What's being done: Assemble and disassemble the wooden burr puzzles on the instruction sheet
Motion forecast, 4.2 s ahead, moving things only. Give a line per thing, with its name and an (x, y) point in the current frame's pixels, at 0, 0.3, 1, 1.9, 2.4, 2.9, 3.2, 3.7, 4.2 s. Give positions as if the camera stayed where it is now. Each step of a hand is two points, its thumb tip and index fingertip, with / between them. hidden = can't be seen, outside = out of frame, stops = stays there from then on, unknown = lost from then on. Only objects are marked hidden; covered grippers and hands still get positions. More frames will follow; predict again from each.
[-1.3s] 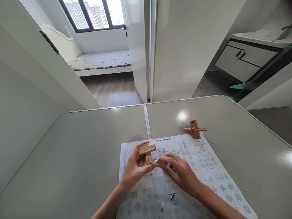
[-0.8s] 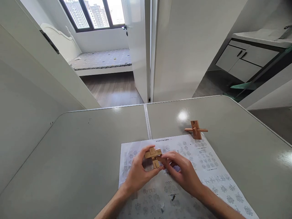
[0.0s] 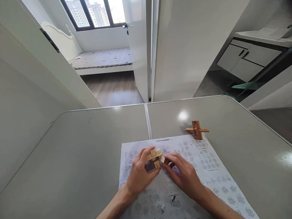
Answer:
light wooden block burr puzzle: (154, 158) (155, 157) (157, 163) (158, 165) (161, 171) (161, 171) (161, 172) (161, 170) (182, 135)
left hand: (158, 165)/(156, 148) (156, 164)/(156, 149) (159, 169)/(159, 152) (165, 179)/(160, 154) (171, 195)/(167, 162) (172, 198)/(167, 164) (171, 194)/(167, 162) (167, 182)/(165, 156) (157, 163)/(157, 152)
right hand: (166, 165)/(162, 158) (167, 165)/(162, 159) (169, 166)/(163, 160) (168, 164)/(162, 158) (166, 172)/(172, 176) (166, 172)/(174, 179) (165, 169)/(173, 180) (167, 165)/(172, 181) (185, 139)/(185, 145)

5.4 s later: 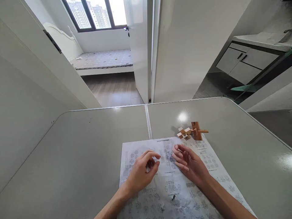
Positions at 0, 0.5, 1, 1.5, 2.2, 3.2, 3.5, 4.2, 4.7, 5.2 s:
right hand: (180, 145)/(179, 150) (175, 145)/(175, 152) (175, 146)/(175, 152) (175, 146)/(176, 152) (175, 146)/(176, 152) (175, 146)/(176, 152) (175, 147)/(176, 152) (188, 142)/(191, 148) (198, 138)/(198, 140) (203, 135)/(203, 138)

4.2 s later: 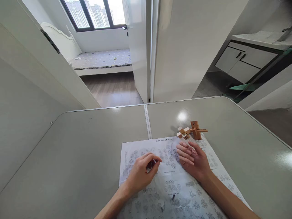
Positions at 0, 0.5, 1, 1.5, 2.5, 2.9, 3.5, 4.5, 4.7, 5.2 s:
notched wooden slat marked 3: (196, 130) (196, 130) (196, 130) (196, 130) (194, 128) (199, 125) (180, 134) (159, 162) (160, 162) (164, 158)
wooden slat with oval slot: (200, 130) (200, 130) (200, 130) (200, 130) (198, 129) (201, 128) (183, 140) (154, 165) (154, 165) (157, 160)
left hand: (159, 162)/(162, 164) (158, 163)/(161, 164) (158, 163)/(161, 164) (157, 162)/(161, 164) (157, 163)/(161, 164) (157, 162)/(161, 164) (157, 162)/(160, 163) (161, 191)/(157, 154) (161, 189)/(157, 153) (162, 185)/(159, 155)
right hand: (187, 142)/(190, 148) (197, 138)/(197, 139) (202, 135)/(202, 137) (205, 130)/(207, 135) (202, 129)/(204, 133) (202, 131)/(204, 135) (186, 145)/(182, 149) (168, 168)/(169, 177) (168, 168)/(171, 178) (169, 167)/(164, 172)

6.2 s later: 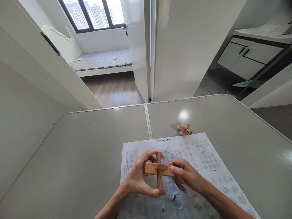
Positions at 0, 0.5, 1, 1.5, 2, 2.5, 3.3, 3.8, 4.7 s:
notched wooden slat marked 3: (162, 168) (160, 170) (158, 170) (159, 168) (158, 167) (159, 169) (162, 172) (157, 166) (151, 158)
wooden slat with oval slot: (156, 169) (157, 165) (158, 161) (159, 159) (158, 159) (155, 161) (156, 164) (156, 160) (152, 152)
notched wooden slat marked 1: (160, 176) (159, 161) (157, 157) (157, 156) (157, 155) (159, 157) (163, 163) (167, 163) (164, 163)
left hand: (164, 196)/(161, 156) (162, 187)/(161, 152) (165, 192)/(160, 151) (165, 184)/(159, 150) (163, 183)/(158, 148) (164, 185)/(159, 148) (168, 190)/(162, 153) (162, 181)/(157, 150) (155, 166)/(150, 145)
right hand: (169, 168)/(173, 177) (170, 163)/(171, 173) (168, 164)/(167, 170) (169, 161)/(166, 165) (169, 160)/(165, 163) (163, 174)/(160, 157) (162, 172)/(160, 156) (165, 168)/(165, 152) (161, 175)/(160, 147)

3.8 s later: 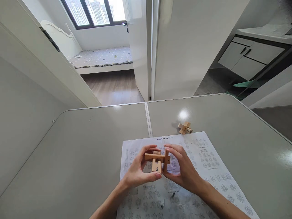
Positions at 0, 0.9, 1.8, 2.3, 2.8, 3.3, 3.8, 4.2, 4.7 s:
notched wooden slat marked 3: (156, 163) (151, 155) (155, 158) (155, 159) (158, 162) (160, 167) (160, 170) (160, 175) (161, 173)
wooden slat with oval slot: (156, 158) (151, 150) (154, 153) (155, 153) (157, 156) (160, 155) (160, 157) (159, 161) (159, 158)
left hand: (161, 178)/(157, 148) (154, 164)/(150, 142) (160, 171)/(154, 146) (161, 171)/(154, 146) (164, 178)/(157, 148) (164, 186)/(160, 150) (156, 169)/(154, 144) (157, 162)/(161, 157) (156, 159)/(159, 154)
right hand: (164, 166)/(165, 149) (160, 173)/(160, 145) (159, 172)/(158, 148) (164, 164)/(160, 148) (168, 159)/(163, 157) (169, 156)/(166, 156) (170, 159)/(165, 157) (170, 161)/(165, 161) (169, 159)/(166, 157)

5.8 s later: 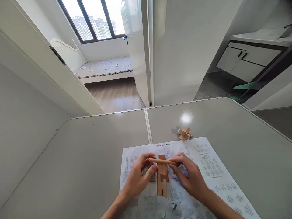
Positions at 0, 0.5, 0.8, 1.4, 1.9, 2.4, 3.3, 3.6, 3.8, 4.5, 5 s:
notched wooden slat marked 3: (162, 179) (162, 172) (162, 173) (161, 173) (161, 173) (161, 174) (153, 162) (156, 165) (156, 165) (158, 167) (159, 175)
wooden slat with oval slot: (161, 161) (165, 157) (164, 157) (164, 157) (164, 158) (164, 158) (170, 158) (175, 164) (174, 167) (174, 169) (168, 174)
notched wooden slat marked 1: (164, 166) (164, 166) (164, 166) (164, 166) (164, 166) (164, 166) (164, 166) (164, 166) (164, 166) (164, 166) (163, 177)
left hand: (155, 164)/(156, 158) (162, 174)/(153, 170) (163, 176)/(152, 171) (160, 177)/(152, 172) (160, 177)/(152, 172) (161, 177)/(152, 174) (154, 164)/(150, 165) (155, 169)/(154, 169) (154, 169)/(154, 172) (158, 172)/(158, 168) (165, 185)/(169, 167)
right hand: (172, 164)/(169, 163) (175, 162)/(173, 162) (175, 161)/(173, 162) (173, 162)/(173, 162) (173, 162)/(174, 163) (173, 162)/(174, 164) (179, 151)/(175, 150) (178, 152)/(171, 151) (174, 155)/(168, 154) (172, 157)/(167, 156) (172, 159)/(165, 157)

